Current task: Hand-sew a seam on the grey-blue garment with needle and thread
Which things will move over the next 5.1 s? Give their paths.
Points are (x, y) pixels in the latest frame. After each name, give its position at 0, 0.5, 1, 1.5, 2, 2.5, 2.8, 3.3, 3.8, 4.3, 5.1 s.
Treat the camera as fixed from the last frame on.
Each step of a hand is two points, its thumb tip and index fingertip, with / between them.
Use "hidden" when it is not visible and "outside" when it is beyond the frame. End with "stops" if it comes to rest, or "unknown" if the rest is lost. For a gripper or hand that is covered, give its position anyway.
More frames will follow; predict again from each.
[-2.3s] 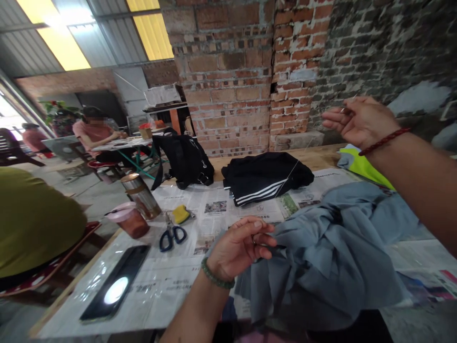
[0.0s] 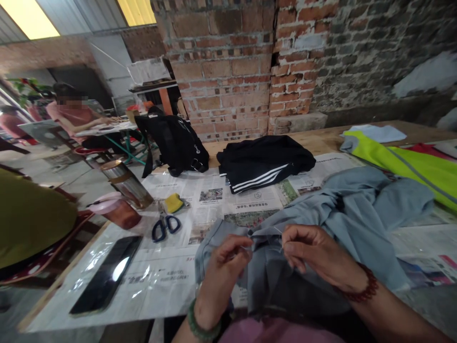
sewing needle with thread: (281, 238) (279, 243) (282, 244) (287, 240) (279, 244) (285, 241) (285, 239) (282, 241) (281, 246) (290, 221) (279, 261)
left hand: (253, 254)/(255, 249) (270, 260)/(275, 253) (271, 258)/(272, 261) (254, 262)/(253, 263) (276, 257)/(278, 256) (260, 272)/(260, 281) (243, 266)/(246, 270) (272, 261)/(278, 259) (281, 269)/(286, 273) (274, 265)/(279, 270) (278, 265)/(280, 267)
right hand: (283, 245)/(288, 254) (281, 249)/(285, 258) (286, 245)/(290, 254) (288, 243)/(292, 252) (280, 253)/(286, 261) (287, 246)/(291, 253) (288, 249)/(292, 256) (286, 256)/(290, 263) (284, 262)/(288, 269) (293, 246)/(283, 237) (282, 263)/(273, 258)

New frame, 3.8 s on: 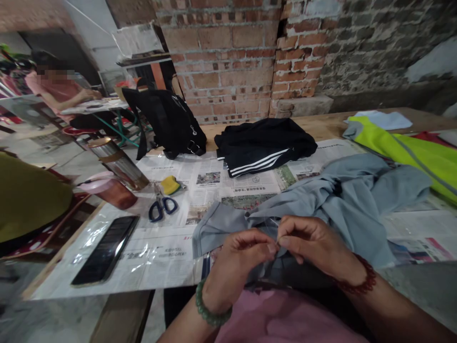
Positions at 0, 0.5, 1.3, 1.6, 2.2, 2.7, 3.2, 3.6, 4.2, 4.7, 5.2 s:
sewing needle with thread: (276, 226) (286, 202) (273, 240) (272, 238) (274, 234) (276, 228) (276, 226) (276, 233) (273, 239) (277, 231) (274, 228)
left hand: (275, 247)/(279, 251) (268, 244)/(272, 248) (272, 244)/(274, 246) (271, 244)/(276, 248) (275, 246)/(277, 236) (274, 245)/(272, 229) (260, 240)/(261, 229) (271, 246)/(276, 249) (269, 243)/(273, 248) (264, 238)/(266, 240) (269, 245)/(273, 250)
right hand: (278, 241)/(281, 247) (288, 226)/(278, 218) (276, 242)/(266, 238) (276, 240)/(271, 240) (275, 240)/(273, 248) (278, 236)/(279, 245) (280, 234)/(282, 244) (278, 237)/(280, 247) (279, 243)/(273, 242) (279, 237)/(279, 241) (276, 243)/(270, 241)

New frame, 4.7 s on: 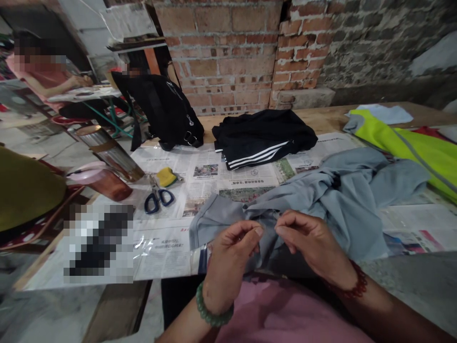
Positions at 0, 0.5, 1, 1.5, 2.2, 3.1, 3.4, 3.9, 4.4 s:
sewing needle with thread: (275, 223) (271, 220) (271, 219) (269, 224) (272, 220) (356, 158) (413, 117) (380, 115) (304, 141)
left hand: (261, 230)/(263, 232) (267, 236)/(270, 242) (265, 234)/(269, 242) (264, 232)/(262, 238) (269, 249)/(271, 234) (255, 245)/(255, 253) (243, 245)/(244, 252) (235, 246)/(238, 249) (206, 268)/(212, 272)
right hand: (277, 229)/(276, 233) (273, 235)/(267, 233) (270, 231)/(271, 237) (271, 232)/(272, 237) (273, 231)/(269, 236) (346, 166)/(347, 161) unknown

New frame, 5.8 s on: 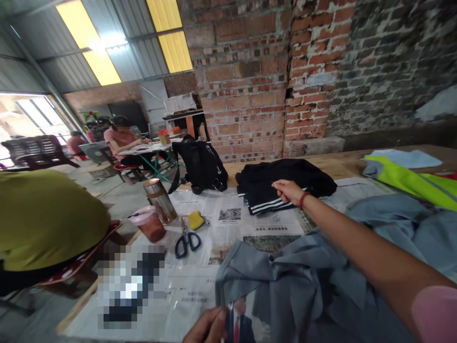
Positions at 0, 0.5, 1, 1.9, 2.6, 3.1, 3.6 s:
sewing needle with thread: (274, 185) (260, 197) (249, 203) hidden hidden hidden hidden
dark blue-handled scissors: (187, 240) (187, 240) (187, 240) (205, 262) (246, 305) outside outside
right hand: (275, 185)/(272, 187) (260, 206)/(260, 201) (252, 207)/(256, 207) (202, 261)/(202, 269) unknown

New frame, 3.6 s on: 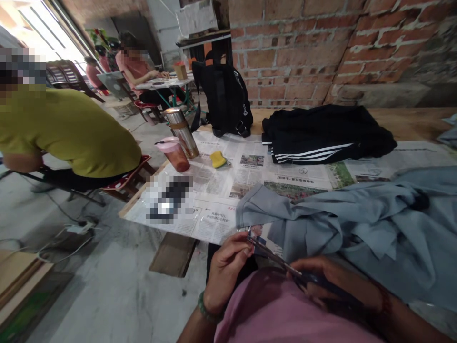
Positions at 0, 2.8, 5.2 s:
grey-blue garment: (371, 229) (386, 218) (392, 228)
dark blue-handled scissors: (296, 272) (206, 170) (206, 170)
right hand: (304, 292)/(291, 284) (340, 237)/(329, 238) unknown

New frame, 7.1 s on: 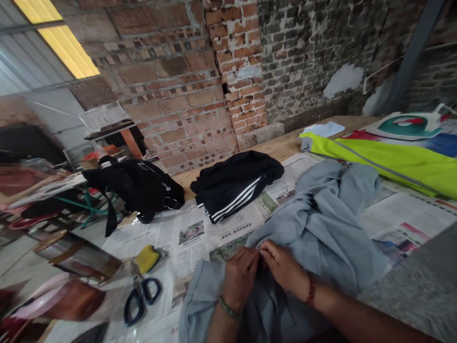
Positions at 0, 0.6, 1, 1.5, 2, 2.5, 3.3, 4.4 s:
grey-blue garment: (300, 240) (295, 263) (294, 271) (296, 270) (297, 270) (297, 265) (297, 265) (299, 262)
sewing needle with thread: (258, 249) (254, 246) (253, 244) (253, 225) (250, 201) (252, 170) (254, 159) (257, 223)
left hand: (255, 256)/(262, 255) (251, 254)/(257, 251) (254, 253)/(257, 254) (255, 254)/(255, 256) (254, 254)/(254, 255) (254, 255)/(254, 255) (255, 255)/(255, 256) (245, 248)/(246, 247)
right hand: (262, 251)/(259, 258) (257, 242)/(259, 250) (254, 241)/(255, 247) (251, 221)/(255, 227) (251, 198)/(250, 198) (253, 164)/(252, 164) (255, 151)/(255, 152) (262, 226)/(255, 227)

